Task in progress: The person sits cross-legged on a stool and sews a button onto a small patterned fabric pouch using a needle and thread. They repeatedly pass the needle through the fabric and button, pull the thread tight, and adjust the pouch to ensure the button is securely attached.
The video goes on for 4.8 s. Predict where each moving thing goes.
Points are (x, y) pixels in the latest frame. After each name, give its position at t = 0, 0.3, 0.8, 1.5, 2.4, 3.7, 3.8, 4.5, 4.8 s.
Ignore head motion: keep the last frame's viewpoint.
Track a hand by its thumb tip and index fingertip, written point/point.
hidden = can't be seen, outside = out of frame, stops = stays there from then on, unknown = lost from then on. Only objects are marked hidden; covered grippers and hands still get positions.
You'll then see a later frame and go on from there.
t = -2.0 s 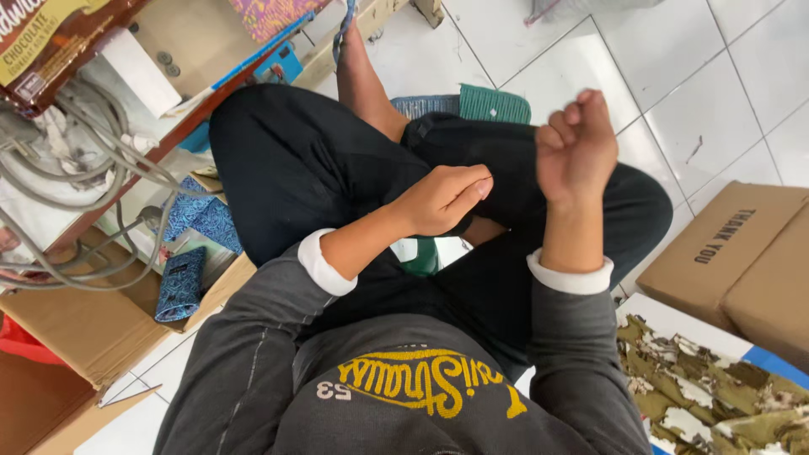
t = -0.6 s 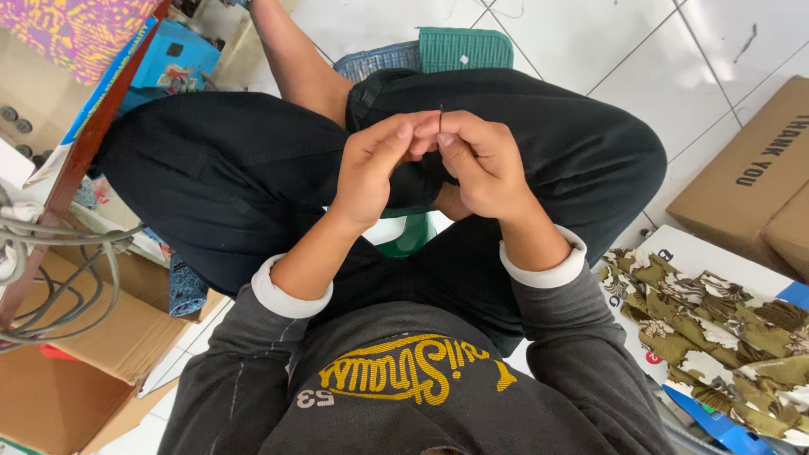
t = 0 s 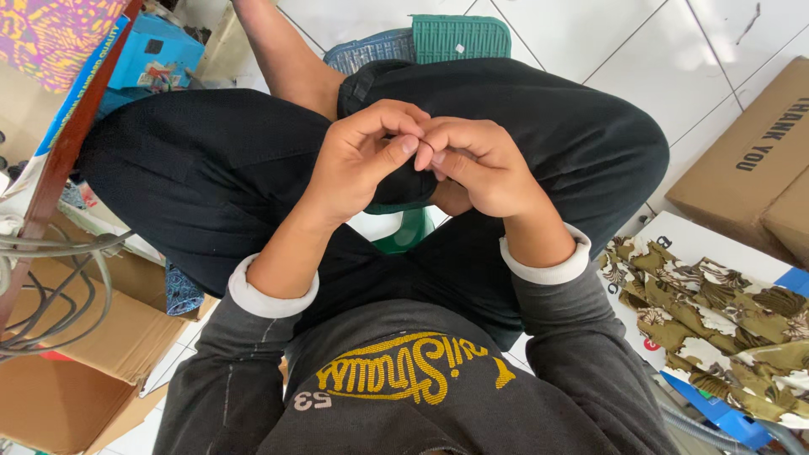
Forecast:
pink and yellow patterned fabric pouch: (51, 33) (51, 33) (51, 33) (51, 33) outside (368, 143) stops
sewing needle with thread: (426, 143) (439, 134) (403, 140) hidden hidden hidden hidden hidden hidden
left hand: (415, 141)/(423, 132) (419, 142)/(415, 137) (388, 117)/(393, 120) (289, 115)/(290, 112) outside outside outside outside outside
right hand: (430, 153)/(419, 163) (458, 133)/(447, 136) (438, 142)/(425, 131) (567, 64)/(554, 74) (510, 58)/(510, 61) (364, 141)/(345, 149) stops

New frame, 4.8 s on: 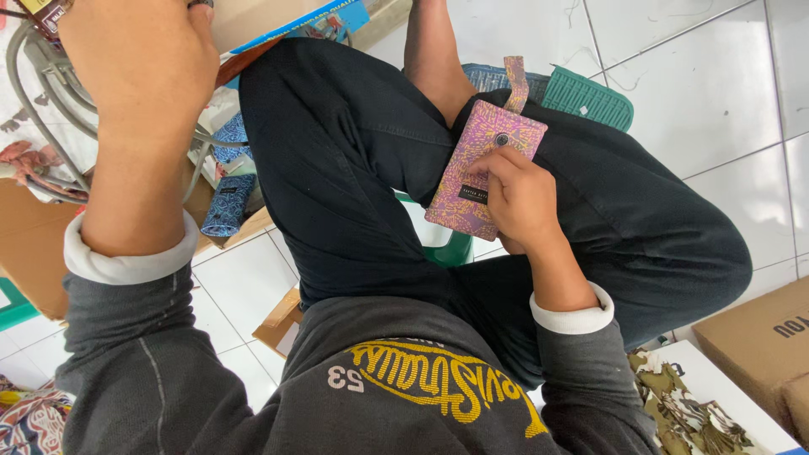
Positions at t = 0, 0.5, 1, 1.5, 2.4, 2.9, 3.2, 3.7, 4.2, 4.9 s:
pink and yellow patterned fabric pouch: (484, 169) (484, 169) (484, 169) (500, 181) (513, 215) (533, 195) (530, 206) (524, 211) (519, 217) (512, 215)
sewing needle with thread: hidden hidden hidden (646, 150) (594, 173) (604, 165) (591, 163) (586, 167) (583, 172) hidden
small dark four-hole button: (200, 4) (353, 62) (491, 114) (616, 162) (558, 186) (573, 177) (569, 178) (560, 181) (558, 185) (544, 150)
left hand: (188, 26)/(182, 11) (367, 130)/(352, 122) (499, 188)/(515, 178) (551, 190)/(557, 115) (546, 197)/(544, 161) (547, 175)/(580, 131) (558, 180)/(574, 159) (552, 179)/(562, 165) (546, 184)/(566, 168) (536, 160)/(537, 161)
right hand: (493, 170)/(473, 169) (527, 158)/(509, 150) (518, 194)/(512, 185) (617, 168)/(618, 164) (561, 193)/(570, 186) (581, 182)/(583, 179) (575, 183)/(573, 187) (573, 187)/(566, 190) (566, 193)/(565, 193) (579, 175)/(580, 161)

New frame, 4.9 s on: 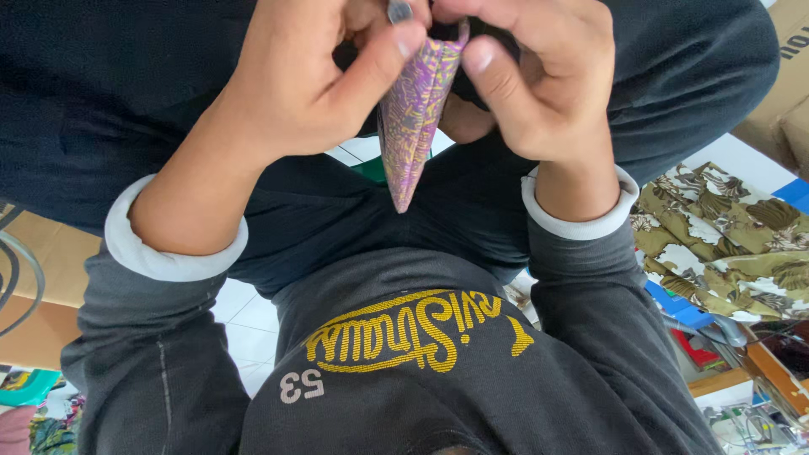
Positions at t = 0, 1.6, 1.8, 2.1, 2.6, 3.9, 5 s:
pink and yellow patterned fabric pouch: (415, 107) (394, 41) (402, 43) (406, 72) (444, 2) (435, 44) (433, 49)
left hand: (395, 36)/(398, 36) outside outside (425, 48)/outside (416, 51)/outside (402, 74)/(382, 66) (392, 78)/(373, 78)

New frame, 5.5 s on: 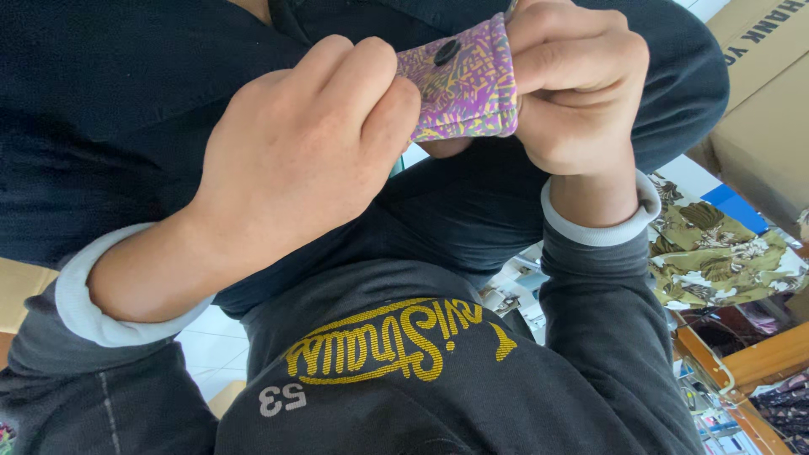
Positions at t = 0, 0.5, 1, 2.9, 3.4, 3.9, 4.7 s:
pink and yellow patterned fabric pouch: (436, 88) (442, 102) (454, 114) (473, 277) (469, 258) (472, 257) (434, 165)
small dark four-hole button: hidden hidden hidden hidden hidden (256, 46) (339, 98)
left hand: (391, 115)/(379, 112) (408, 131)/(391, 126) (421, 159)/(419, 131) (277, 50)/(256, 31) unknown
right hand: (474, 85)/(482, 89) (473, 106)/(488, 102) (490, 121)/(501, 114) (480, 265)/(478, 269) (470, 251)/(461, 257) (481, 246)/(472, 254) (473, 152)/(465, 142)

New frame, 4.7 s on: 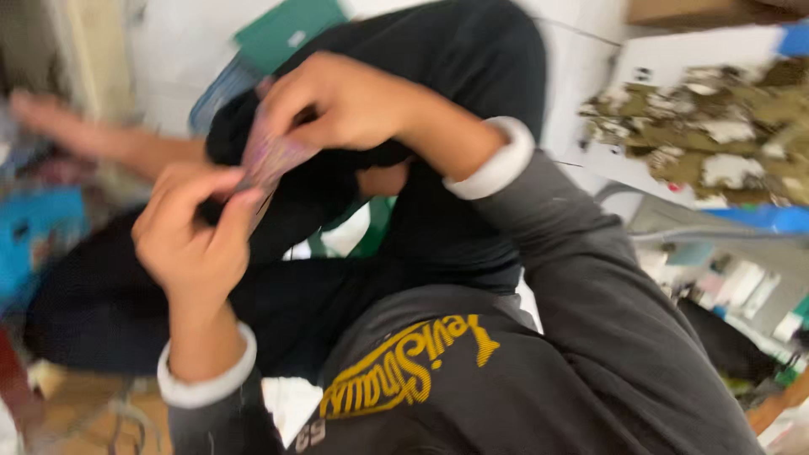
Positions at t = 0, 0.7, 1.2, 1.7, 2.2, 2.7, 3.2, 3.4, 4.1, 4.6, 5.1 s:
pink and yellow patterned fabric pouch: (263, 171) (227, 145) (227, 145) (219, 150) (219, 151) (216, 161) (229, 166) (234, 167) (238, 154) stops
small dark four-hole button: (208, 170) (227, 161) (222, 162) (216, 162) (215, 166) (213, 162) (227, 165) (230, 168) (222, 175) (222, 175) (226, 170)
left hand: (253, 186)/(230, 183) (242, 171)/(209, 156) (235, 179)/(199, 161) (231, 180)/(192, 163) (230, 183)/(189, 167) (227, 185)/(177, 146) (238, 185)/(196, 156) (243, 186)/(203, 165) (227, 187)/(198, 171) (226, 186)/(198, 174) (226, 190)/(202, 169)
right hand: (295, 146)/(271, 142) (274, 135)/(259, 124) (281, 131)/(269, 126) (272, 144)/(259, 131) (270, 146)/(261, 136) (254, 143)/(249, 131) (280, 150)/(263, 124) (281, 149)/(266, 122) (284, 146)/(271, 124) (281, 148)/(273, 123) (288, 149)/(272, 119)

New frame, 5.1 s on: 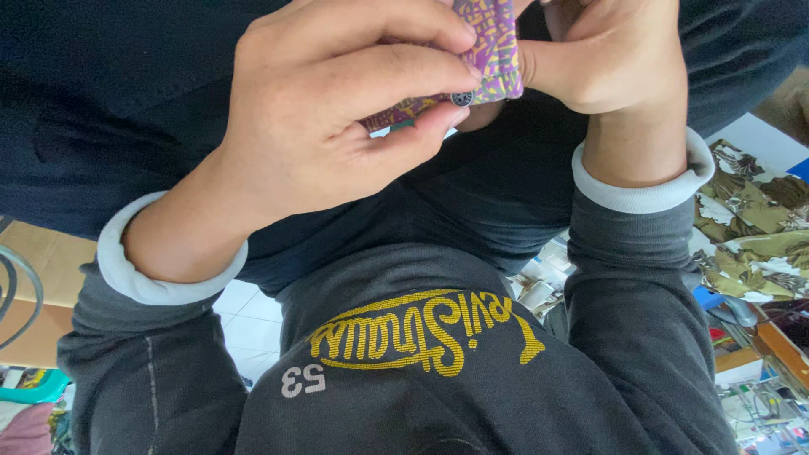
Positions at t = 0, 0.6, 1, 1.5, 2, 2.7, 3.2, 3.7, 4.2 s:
pink and yellow patterned fabric pouch: (458, 66) (440, 79) (445, 76) (465, 112) (479, 163) (404, 174) (403, 161) (394, 143) (450, 98)
small dark four-hole button: (463, 96) (464, 93) (465, 98) (489, 137) hidden hidden hidden hidden hidden
left hand: (423, 113)/(446, 82) (431, 123)/(457, 61) (431, 121)/(500, 22) (476, 155)/(549, 66) (451, 155)/(485, 80) (403, 36)/outside (340, 26)/outside (304, 50)/outside (403, 79)/(411, 32)
right hand: (486, 80)/(503, 31) (493, 79)/(510, 30) (496, 80)/(514, 30) (493, 100)/(516, 59) (525, 149)/(570, 133) (473, 247)/(476, 256) (463, 246)/(462, 258) (457, 212)/(450, 218) (726, 95)/(723, 70)

